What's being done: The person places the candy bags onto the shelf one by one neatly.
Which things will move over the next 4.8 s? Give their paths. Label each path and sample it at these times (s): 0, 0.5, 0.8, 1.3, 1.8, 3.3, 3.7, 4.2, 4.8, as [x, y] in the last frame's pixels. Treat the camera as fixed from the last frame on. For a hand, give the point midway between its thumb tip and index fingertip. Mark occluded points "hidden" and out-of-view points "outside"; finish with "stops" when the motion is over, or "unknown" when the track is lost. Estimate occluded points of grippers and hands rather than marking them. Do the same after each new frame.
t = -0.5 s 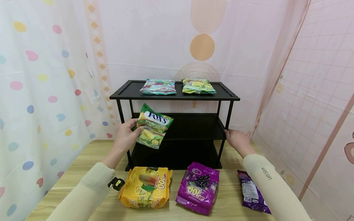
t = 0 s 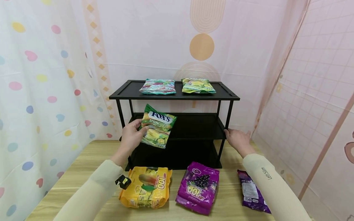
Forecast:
left hand: [141, 123] [142, 123] [142, 127] [138, 126] [142, 129] [151, 143] [149, 141] [149, 141] [150, 139]

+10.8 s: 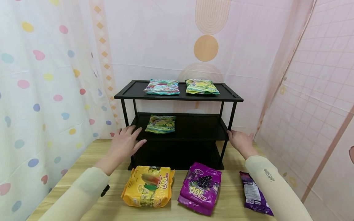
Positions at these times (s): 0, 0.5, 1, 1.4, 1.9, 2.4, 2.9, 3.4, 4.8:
left hand: [136, 134] [128, 132] [120, 131] [119, 128] [119, 127] [121, 127] [122, 132] stops

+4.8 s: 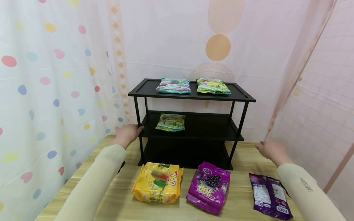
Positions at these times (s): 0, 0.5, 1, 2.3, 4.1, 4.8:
purple Fox's candy bag: [270, 196] [270, 196] [269, 195] hidden [269, 172] [267, 163]

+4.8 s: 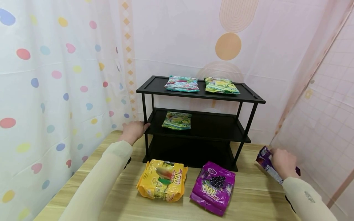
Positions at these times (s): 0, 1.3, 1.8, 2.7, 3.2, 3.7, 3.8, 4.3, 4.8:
purple Fox's candy bag: [275, 166] [272, 168] [272, 172] [273, 176] [272, 176] [272, 175] [272, 176] [272, 175] [267, 175]
right hand: [264, 154] [256, 168] [256, 177] [277, 160] [262, 167] [258, 169] [258, 169] [255, 169] [252, 168]

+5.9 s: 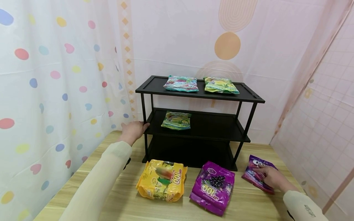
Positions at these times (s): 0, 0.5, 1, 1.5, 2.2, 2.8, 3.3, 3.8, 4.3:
purple Fox's candy bag: [261, 174] [260, 174] [261, 174] [261, 174] [261, 174] [260, 173] [259, 172] [261, 170] [264, 166]
right hand: [250, 174] [256, 169] [266, 173] [263, 173] [262, 173] [261, 172] [257, 171] [258, 168] [262, 161]

